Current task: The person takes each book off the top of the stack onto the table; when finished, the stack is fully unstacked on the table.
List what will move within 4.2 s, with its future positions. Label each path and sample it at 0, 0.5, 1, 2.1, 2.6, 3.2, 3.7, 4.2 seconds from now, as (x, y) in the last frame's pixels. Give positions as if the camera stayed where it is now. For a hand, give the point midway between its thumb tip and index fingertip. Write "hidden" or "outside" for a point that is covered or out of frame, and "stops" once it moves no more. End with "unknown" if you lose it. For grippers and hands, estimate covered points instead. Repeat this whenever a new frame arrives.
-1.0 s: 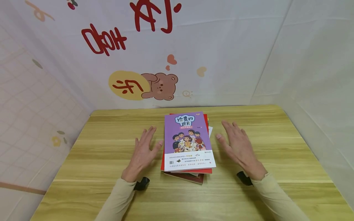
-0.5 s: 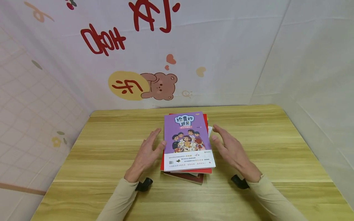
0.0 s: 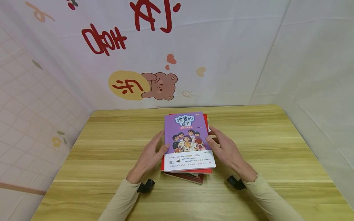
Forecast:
purple book with children on the cover: (188, 141) (188, 140) (193, 140) (214, 139) (232, 135) (252, 129) (266, 127) (276, 127)
red book with white title strip: (206, 120) (206, 120) (206, 120) (180, 141) (189, 143) stops
left hand: (165, 138) (166, 138) (171, 140) (174, 142) stops
right hand: (208, 133) (204, 136) (209, 135) (229, 133) (249, 129) (274, 125) (289, 124) (299, 122)

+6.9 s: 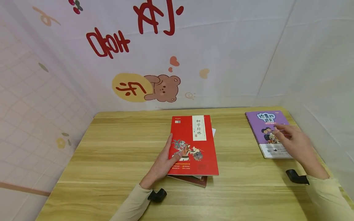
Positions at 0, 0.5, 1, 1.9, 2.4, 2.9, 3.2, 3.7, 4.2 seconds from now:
red book with white title strip: (194, 144) (193, 144) (193, 144) (193, 144) (196, 144) (208, 143) (216, 142) (232, 139) (246, 138)
green dinosaur comic book: hidden hidden hidden hidden hidden (179, 146) (183, 146) (190, 145) (191, 145)
right hand: (276, 129) (249, 132) (226, 137) (206, 140) (209, 143) (223, 141) (230, 138) (248, 133) (265, 133)

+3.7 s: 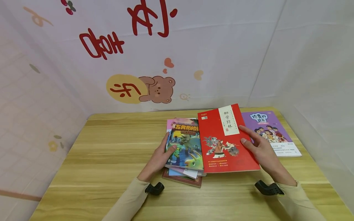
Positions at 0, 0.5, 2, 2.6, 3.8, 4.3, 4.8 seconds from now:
red book with white title strip: (226, 139) (240, 137) (227, 136) stops
green dinosaur comic book: (185, 145) (186, 146) (186, 145) (186, 146) (179, 147) (173, 149) (165, 149)
left hand: (171, 138) (171, 139) (171, 139) (171, 140) (164, 139) (158, 142) (148, 143)
right hand: (242, 133) (257, 133) (240, 134) (241, 137) (208, 144) (201, 144) (198, 147)

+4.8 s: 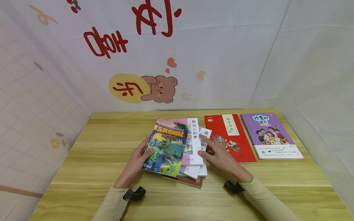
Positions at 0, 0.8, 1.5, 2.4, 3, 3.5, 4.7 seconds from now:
green dinosaur comic book: (166, 149) (134, 139) (111, 134) (102, 138) (101, 140) (104, 139) (100, 141)
left hand: (150, 142) (120, 139) (96, 134) (88, 137) (89, 140) (107, 134) (166, 143)

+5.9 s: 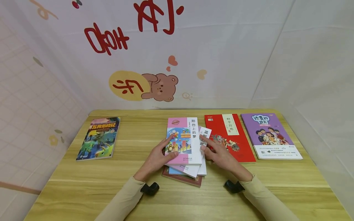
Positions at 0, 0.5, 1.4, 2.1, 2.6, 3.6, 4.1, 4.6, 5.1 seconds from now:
pink and white book with colorful buildings on the cover: (183, 141) (177, 141) (168, 138) (160, 133) (153, 130) (138, 127) (136, 131) (135, 133) (133, 135)
left hand: (175, 144) (169, 144) (158, 140) (149, 136) (143, 134) (128, 131) (126, 132) (125, 134) (125, 137)

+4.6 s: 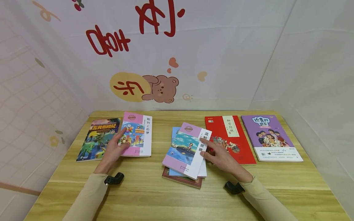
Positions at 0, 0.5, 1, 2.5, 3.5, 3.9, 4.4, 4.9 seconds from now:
pink and white book with blue sea and whale on the cover: (188, 150) (188, 150) (188, 150) (188, 150) (187, 150) (182, 151) (179, 156) (178, 156)
left hand: (126, 135) (125, 138) (123, 139) (157, 139) (174, 145) (172, 147) (172, 146) (173, 144)

